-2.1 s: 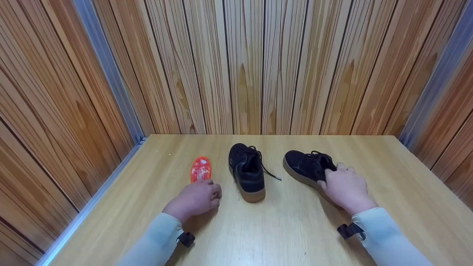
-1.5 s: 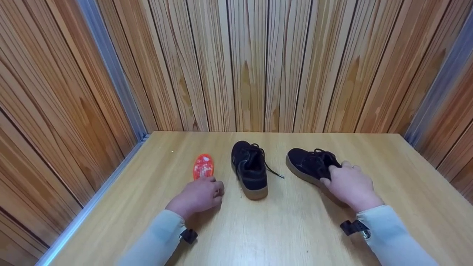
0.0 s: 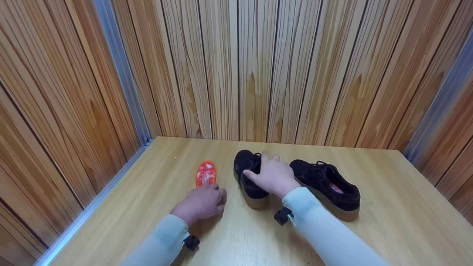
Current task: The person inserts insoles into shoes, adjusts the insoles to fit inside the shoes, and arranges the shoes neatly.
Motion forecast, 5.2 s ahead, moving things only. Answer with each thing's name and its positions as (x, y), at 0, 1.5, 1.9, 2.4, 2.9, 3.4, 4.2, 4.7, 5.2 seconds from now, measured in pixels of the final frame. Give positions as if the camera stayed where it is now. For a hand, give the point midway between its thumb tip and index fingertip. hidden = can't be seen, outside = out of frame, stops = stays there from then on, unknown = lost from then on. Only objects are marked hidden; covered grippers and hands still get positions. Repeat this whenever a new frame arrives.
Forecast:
right hand: (258, 161) (246, 168) (249, 170) (250, 171) (252, 170) (254, 171) (251, 171) stops

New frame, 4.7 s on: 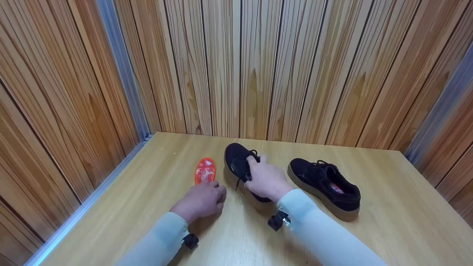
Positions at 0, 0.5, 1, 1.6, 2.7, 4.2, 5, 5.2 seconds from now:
black sneaker with gum sole: (248, 173) (249, 173) (250, 175) (253, 180) (261, 191) (263, 213) stops
right hand: (250, 170) (251, 172) (253, 175) (256, 180) (265, 192) (270, 215) (271, 218) (271, 218)

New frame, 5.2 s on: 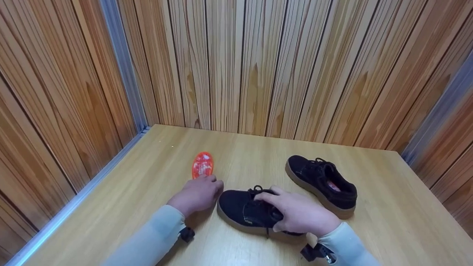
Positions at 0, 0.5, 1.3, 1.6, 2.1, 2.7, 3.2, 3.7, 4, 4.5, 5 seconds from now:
left hand: (223, 195) (225, 195) (223, 195) (223, 187) (212, 173) (213, 181) (208, 189) (206, 192) (206, 191) stops
right hand: (268, 214) (265, 216) (263, 212) (265, 203) (272, 187) (274, 182) (274, 182) (273, 183) (273, 184) (271, 190) (271, 192)

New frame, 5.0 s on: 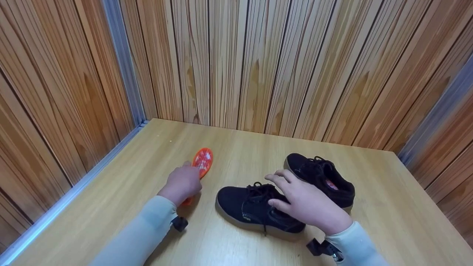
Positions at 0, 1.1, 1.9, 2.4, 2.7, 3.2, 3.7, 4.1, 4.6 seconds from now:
orange patterned insole: (197, 174) (203, 169) (218, 163) (225, 162) (229, 162) (234, 164) (240, 167) (246, 169) (251, 171)
left hand: (203, 184) (210, 178) (223, 168) (229, 167) (231, 167) (237, 169) (242, 171) (247, 174) (252, 176)
right hand: (270, 189) (273, 190) (277, 179) (279, 174) (279, 174) (278, 173) (276, 174) stops

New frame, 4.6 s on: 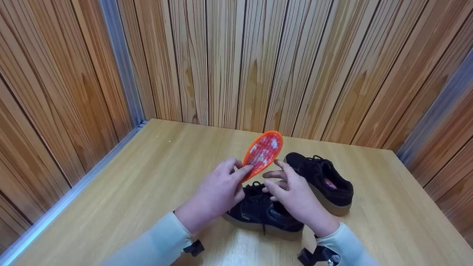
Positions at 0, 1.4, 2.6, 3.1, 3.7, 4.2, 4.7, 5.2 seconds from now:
orange patterned insole: (250, 171) (273, 175) (282, 174) (292, 175) (304, 170) (305, 170) (297, 173) (291, 180)
left hand: (251, 176) (267, 196) (277, 208) (275, 198) (273, 205) (275, 212) stops
right hand: (272, 171) (275, 170) (282, 168) (293, 165) (303, 156) (303, 158) (294, 164) (289, 171)

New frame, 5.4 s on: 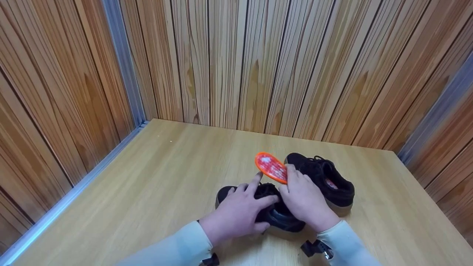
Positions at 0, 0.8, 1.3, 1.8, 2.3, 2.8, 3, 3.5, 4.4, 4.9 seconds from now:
orange patterned insole: (292, 183) (291, 184) (291, 184) (292, 185) (293, 185) (300, 186) (300, 188) (305, 188) (309, 190) (313, 192)
left hand: (279, 211) (273, 208) (270, 206) stops
right hand: (288, 174) (286, 175) (287, 176) (286, 177) (283, 176) (285, 177) (284, 180) (287, 183) (292, 189) (295, 192)

